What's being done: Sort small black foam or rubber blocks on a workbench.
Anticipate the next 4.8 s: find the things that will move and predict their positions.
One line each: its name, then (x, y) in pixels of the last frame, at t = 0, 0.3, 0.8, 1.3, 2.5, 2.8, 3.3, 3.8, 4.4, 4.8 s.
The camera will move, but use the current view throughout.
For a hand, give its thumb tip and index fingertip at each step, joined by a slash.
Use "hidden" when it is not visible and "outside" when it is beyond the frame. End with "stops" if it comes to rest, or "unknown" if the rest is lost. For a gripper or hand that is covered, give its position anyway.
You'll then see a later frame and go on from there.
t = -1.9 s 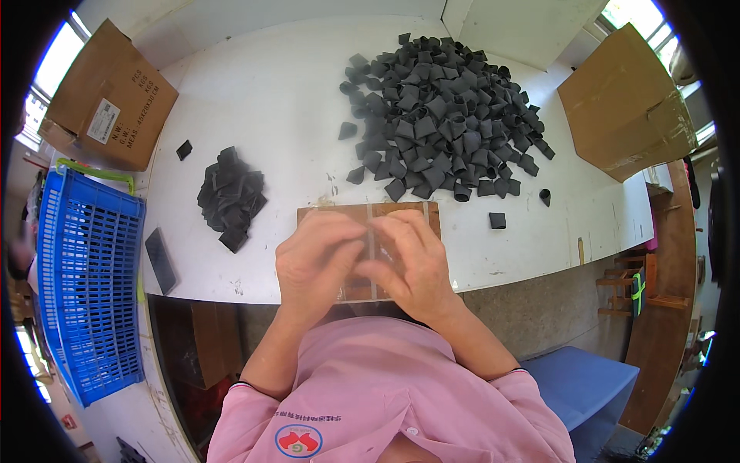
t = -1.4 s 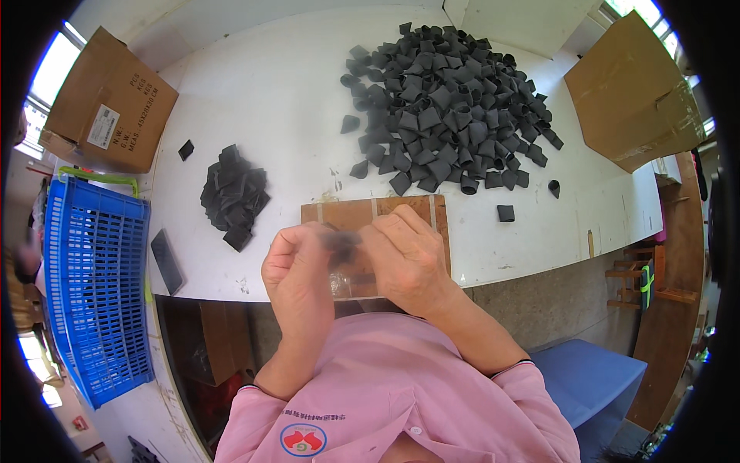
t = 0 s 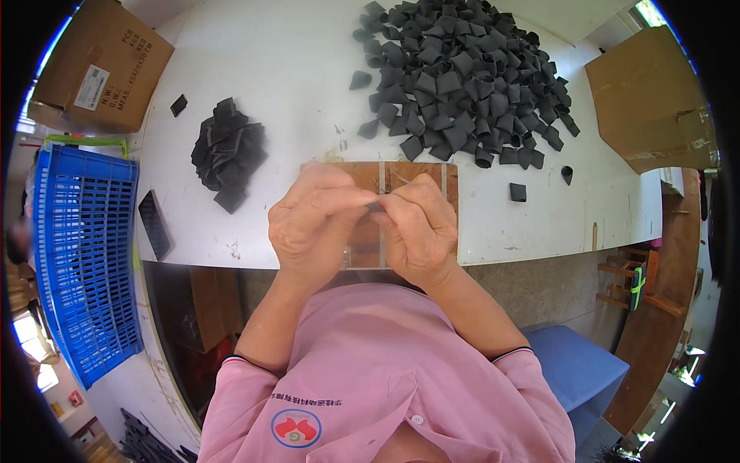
black fabric loop piece: (375, 206) (411, 128) hidden hidden hidden hidden hidden hidden hidden hidden
black fabric loop piece: hidden hidden hidden hidden (365, 224) (368, 222) (366, 220) (368, 240) (359, 211) (371, 209)
small stack of black fabric pieces: hidden (339, 207) (339, 209) (338, 212) (311, 217) (311, 217) (311, 217) (311, 217) hidden hidden
left hand: (368, 201)/(366, 193) (341, 205)/(326, 187) (322, 202)/(318, 201) (330, 211)/(325, 215) (358, 235)/(360, 236) (363, 238)/(366, 237) (362, 232)/(363, 231) (357, 240)/(358, 229) (328, 224)/(346, 192) (348, 198)/(339, 160)
right hand: (368, 208)/(381, 199) (432, 137)/(418, 151) (390, 234)/(389, 238) (377, 244)/(380, 245) (370, 258)/(383, 250) (375, 246)/(379, 231) (376, 240)/(377, 226) (379, 236)/(378, 237) (376, 189)/(378, 212) (383, 199)/(395, 192)

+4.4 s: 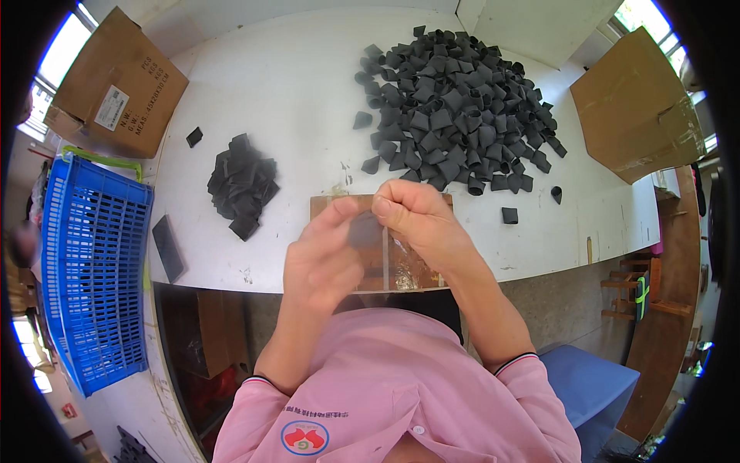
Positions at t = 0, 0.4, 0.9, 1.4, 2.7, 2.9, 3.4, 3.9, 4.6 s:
black fabric loop piece: (364, 231) (375, 230) (380, 227) (346, 227) (350, 229) (360, 229) (380, 225) stops
left hand: (338, 243)/(353, 215) (354, 220)/(346, 188) (371, 232)/(377, 216) (311, 215)/(318, 211) (338, 229)/(333, 224) (341, 233)/(337, 227) (368, 229)/(366, 220) (364, 230)/(363, 223) (367, 226)/(365, 217)
right hand: (378, 212)/(381, 232) (385, 221)/(395, 215) (376, 239)/(385, 225) (380, 235)/(380, 215) (375, 232)/(382, 223) (377, 234)/(384, 226) (380, 233)/(383, 224) (383, 234)/(391, 231) (378, 233)/(388, 229)

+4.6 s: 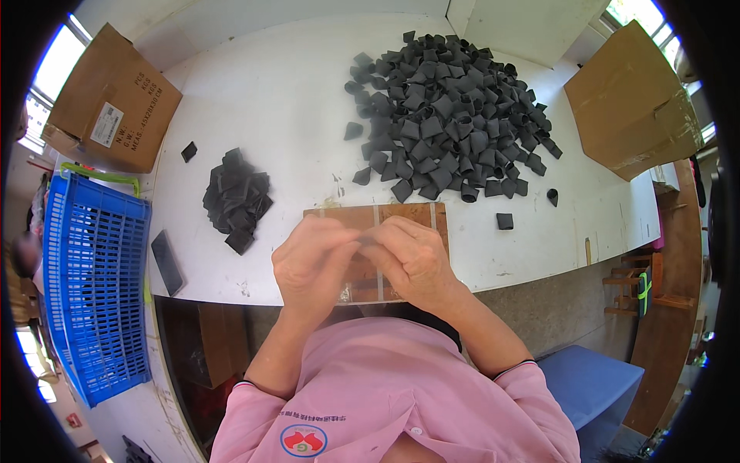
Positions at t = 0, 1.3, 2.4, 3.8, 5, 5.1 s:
black fabric loop piece: (365, 238) (364, 236) (335, 241) hidden hidden hidden
small stack of black fabric pieces: hidden hidden hidden (323, 254) (303, 257) (303, 257)
left hand: (353, 242)/(351, 234) (347, 236)/(350, 229) (312, 234)/(324, 228) (313, 236)/(316, 230) (368, 275)/(367, 276) (369, 281)/(368, 282)
right hand: (366, 249)/(375, 245) (363, 248)/(373, 244) (390, 249)/(391, 232) (360, 289)/(366, 277) (378, 289)/(390, 277) (379, 288)/(384, 273)

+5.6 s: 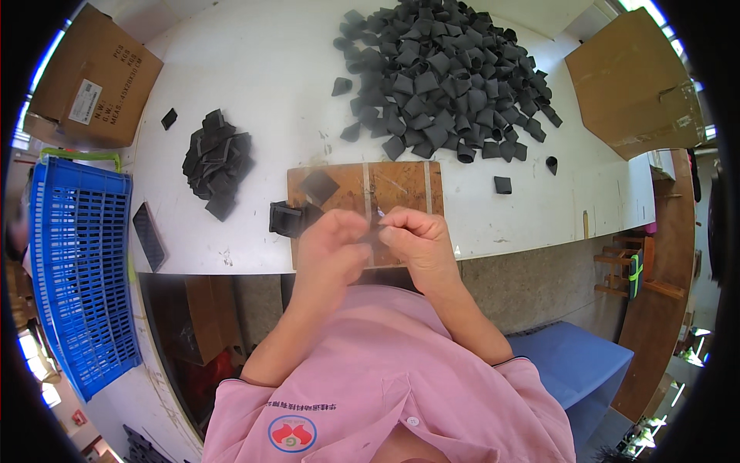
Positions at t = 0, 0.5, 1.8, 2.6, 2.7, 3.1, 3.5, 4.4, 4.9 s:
black fabric loop piece: (372, 235) (342, 209) (347, 176) hidden hidden hidden hidden hidden hidden
black fabric loop piece: (319, 186) hidden hidden (365, 242) (381, 241) (376, 248) (371, 242) (363, 233) (350, 214)
left hand: (360, 239)/(358, 221) (310, 203)/(327, 181) (314, 180)/(315, 176) (359, 229)/(365, 229) (346, 226)/(354, 220) (355, 251)/(360, 245) (355, 247)/(356, 243) (350, 235)/(349, 222) (318, 210)/(331, 190)
right hand: (386, 231)/(383, 232) (358, 184)/(361, 209) (385, 165)/(386, 162) (372, 243)/(367, 240) (386, 240)/(388, 253) (383, 244)/(386, 255) (374, 240)/(374, 235) (376, 223)/(370, 232) (357, 187)/(361, 214)

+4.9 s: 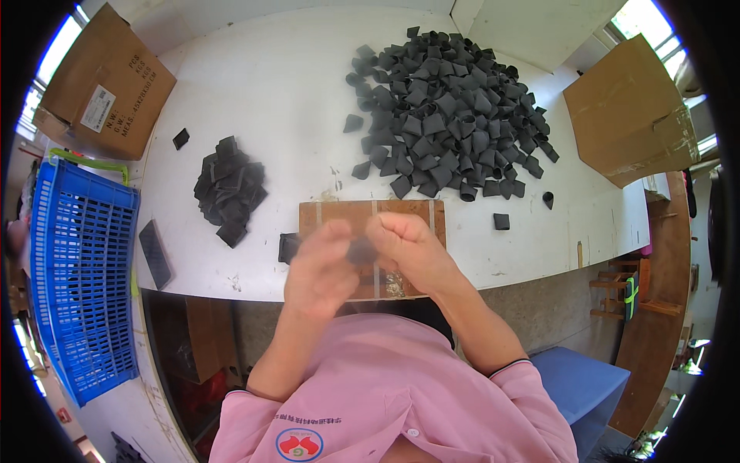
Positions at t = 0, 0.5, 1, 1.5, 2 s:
black fabric loop piece: (361, 250) (360, 248) (355, 246) (371, 238) (399, 198)
left hand: (333, 247)/(346, 229) (339, 237)/(342, 234) (335, 241)/(336, 234) (352, 237)/(365, 224) (302, 320)/(301, 318)
right hand: (371, 228)/(373, 252) (356, 268)/(376, 236) (375, 256)/(380, 243) (367, 250)/(379, 238) (397, 202)/(398, 210)

